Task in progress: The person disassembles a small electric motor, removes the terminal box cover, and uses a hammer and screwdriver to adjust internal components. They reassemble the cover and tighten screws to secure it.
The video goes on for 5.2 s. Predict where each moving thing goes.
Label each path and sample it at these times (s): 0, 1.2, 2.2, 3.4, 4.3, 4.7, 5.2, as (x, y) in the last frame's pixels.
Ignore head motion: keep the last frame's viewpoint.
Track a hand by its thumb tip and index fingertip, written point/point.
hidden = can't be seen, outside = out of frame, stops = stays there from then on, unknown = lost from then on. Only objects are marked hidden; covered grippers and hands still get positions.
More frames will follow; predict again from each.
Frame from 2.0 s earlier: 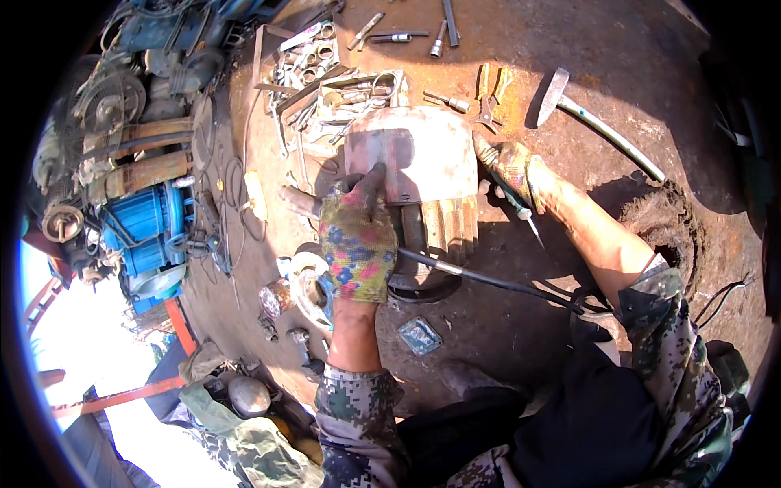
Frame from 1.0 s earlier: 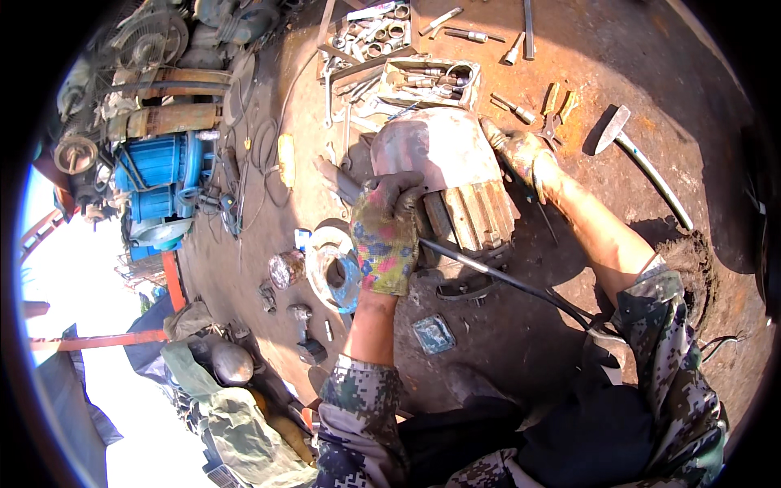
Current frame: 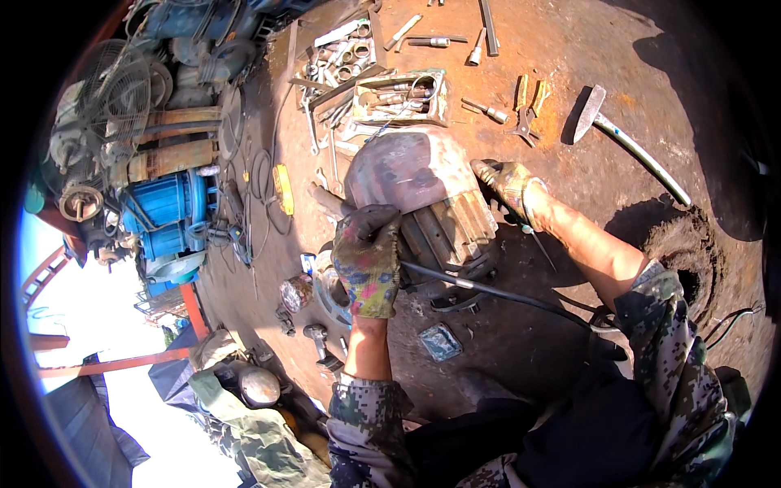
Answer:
left hand: (395, 221)/(389, 212) (387, 225)/(383, 217) (382, 215)/(377, 204) (375, 217)/(374, 210) (388, 220)/(387, 214) (387, 223)/(387, 215) (396, 220)/(394, 212)
right hand: (474, 164)/(475, 180) (465, 196)/(467, 182) (441, 138)/(428, 131) (385, 160)/(372, 141) (385, 153)/(374, 147) (387, 150)/(373, 144) (394, 139)/(379, 134)

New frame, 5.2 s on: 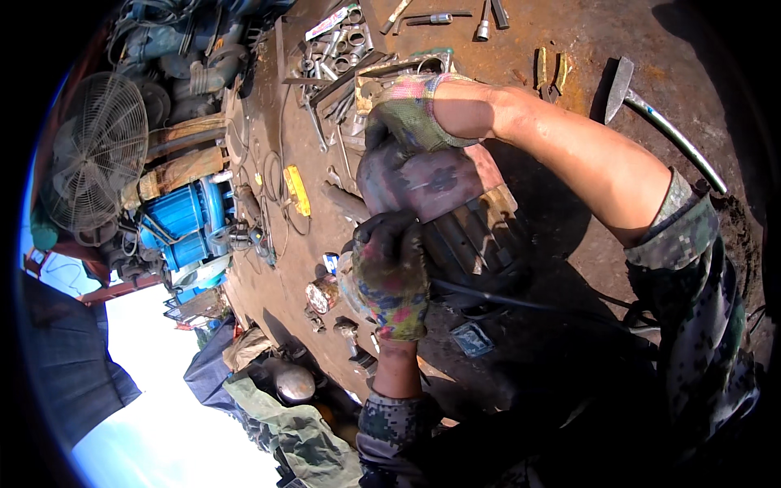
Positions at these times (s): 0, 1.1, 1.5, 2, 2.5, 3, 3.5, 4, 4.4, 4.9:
faded red motor fan cover: (427, 178) (391, 176) (383, 168) (385, 186) (417, 159) (376, 193) (375, 186) (388, 176) stops
finned electric motor with cable: (471, 246) (468, 245) (454, 251) (468, 245) (487, 234) (469, 251) (469, 253) (471, 239) (477, 233) (477, 235)
teal-handled screwdriver: hidden (313, 205) (472, 235) (357, 275) (373, 273) (319, 299) (315, 314) (317, 295) (345, 275) (341, 291)
left hand: (411, 227)/(408, 219) (416, 231)/(410, 215) (416, 236)/(410, 223) (421, 224)/(416, 220) (449, 206)/(437, 191) (425, 215)/(424, 200) (427, 219)/(418, 201) (433, 216)/(426, 206) (436, 209)/(429, 205) (429, 206)/(427, 193)
right hand: (398, 137)/(381, 132) (255, 275)/(273, 168) (378, 171)/(349, 168) (397, 296)/(330, 242) (480, 298)/(391, 229) (337, 301)/(289, 284) (337, 303)/(255, 284) (332, 290)/(261, 266) (384, 270)/(291, 240) (355, 291)/(319, 274)

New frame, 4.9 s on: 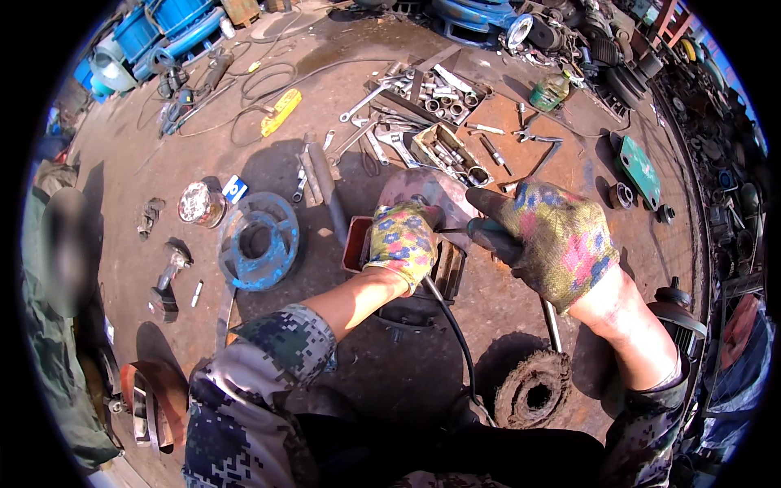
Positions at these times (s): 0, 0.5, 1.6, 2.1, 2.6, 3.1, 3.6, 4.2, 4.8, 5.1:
faded red motor fan cover: (427, 195) (431, 195) (423, 191) (410, 189) (433, 205) (407, 202) (412, 223) (428, 258) (428, 252) (406, 243)
finned electric motor with cable: (434, 273) (439, 273) (420, 270) (416, 274) (427, 267) (400, 270) (400, 295) (400, 321) (396, 308) (382, 304)
teal-handled screwdriver: (481, 229) (482, 223) (501, 228) (500, 227) (574, 205) (466, 309) (458, 319) (474, 363) (476, 356) (444, 316)
left hand: (426, 233)/(427, 225) (434, 236)/(432, 229) (429, 240)/(411, 222) (410, 233)/(399, 213) (422, 189)/(409, 170) (385, 229)/(358, 212) (390, 248)/(374, 230) (371, 254)/(364, 251) (348, 241)/(339, 235) (353, 196)/(343, 184)
right hand: (507, 238)/(486, 212) (497, 235)/(483, 156) (517, 247)/(506, 192) (503, 233)/(503, 181) (612, 186)/(594, 164) (451, 272)/(443, 276) (456, 273)/(443, 281) (458, 320)/(455, 327) (445, 314)/(447, 325) (429, 321)/(427, 313)

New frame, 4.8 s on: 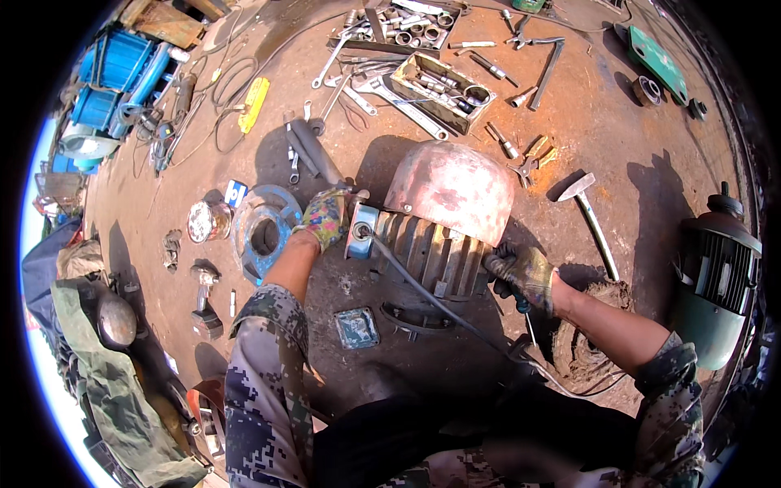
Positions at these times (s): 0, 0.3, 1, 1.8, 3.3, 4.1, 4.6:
faded red motor fan cover: (451, 190) (420, 189) (401, 182) (421, 168) (419, 183) (433, 181) (433, 181)
finned electric motor with cable: (427, 262) (404, 266) (415, 271) (408, 247) (411, 270) (458, 281) (458, 281)
teal-handled screwdriver: (522, 304) (477, 264) (531, 227) (556, 247) hidden (542, 267) (539, 272)
left hand: (357, 206)/(349, 201) (333, 161)/(323, 151) (413, 240)/(402, 180) (349, 290)/(346, 285) (408, 215)/(407, 203) (438, 249)/(440, 236) (435, 248)/(436, 234)
right hand: (478, 262)/(484, 273) (460, 275)/(457, 264) (477, 195)/(476, 165) (522, 222)/(518, 215) (462, 170)/(459, 155) (562, 285)/(559, 268) (559, 291)/(557, 273)

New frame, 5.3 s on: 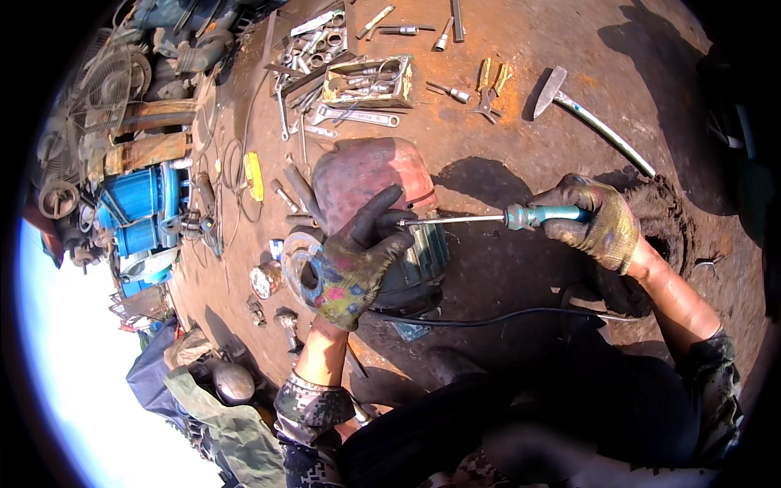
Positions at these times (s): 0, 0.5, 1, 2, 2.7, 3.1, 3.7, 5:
faded red motor fan cover: (372, 178) (387, 180) (393, 182) (388, 185) (363, 187) stops
finned electric motor with cable: (408, 266) (397, 258) (400, 260) (394, 263) (402, 267) (398, 272) (398, 274) (379, 268)
teal-handled screwdriver: (517, 217) (531, 199) (515, 210) (481, 220) (465, 209) (462, 212) (469, 212) (458, 217)
small metal screw: (404, 223) (433, 196) (416, 212) (408, 215) hidden hidden hidden (397, 219)
left hand: (404, 238)/(394, 201) (392, 221)/(383, 145) (396, 216)/(382, 153) (392, 223)/(378, 161) (415, 222)/(424, 202) (430, 220)/(438, 205) (427, 224)/(441, 206) (361, 215)/(326, 182)
right hand: (549, 234)/(538, 210) (554, 213)/(549, 197) (540, 226)/(536, 206) (547, 261)/(521, 220) (534, 244)/(517, 200) (540, 251)/(498, 193) (522, 238)/(485, 174) (532, 234)/(494, 218)

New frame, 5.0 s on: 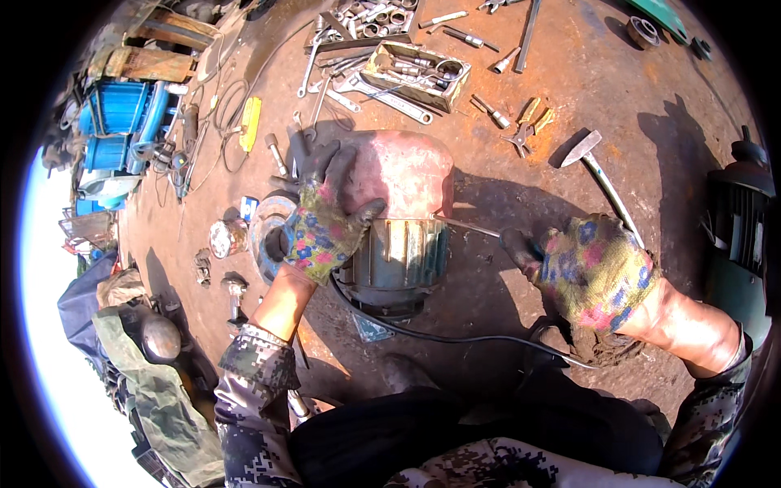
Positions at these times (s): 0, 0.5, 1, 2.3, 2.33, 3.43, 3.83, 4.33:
faded red motor fan cover: (397, 174) (407, 166) (399, 175) (437, 164) (444, 163) (489, 179) (506, 185) (549, 195)
finned electric motor with cable: (394, 261) (405, 255) (398, 265) (421, 257) (429, 254) (478, 268) (499, 280) (541, 297)
teal-handled screwdriver: (498, 235) (536, 236) (527, 235) (558, 145) (554, 135) (549, 67) (640, 211) (662, 294)
small metal screw: (434, 216) (449, 210) (439, 217) hidden hidden hidden hidden hidden
left hand: (379, 197)/(357, 149) (385, 197)/(352, 150) (393, 198)/(358, 147) (483, 207)/(448, 150) (491, 210)/(463, 154) (398, 230)/(407, 211) (462, 234)/(460, 199) (517, 243)/(507, 187)
right hand: (562, 273)/(535, 247) (543, 246)/(532, 242) (549, 256)/(540, 235) (552, 168)/(558, 143) (545, 156)/(553, 131) (541, 84)/(541, 71) (652, 239)/(641, 193) (668, 315)/(669, 285)

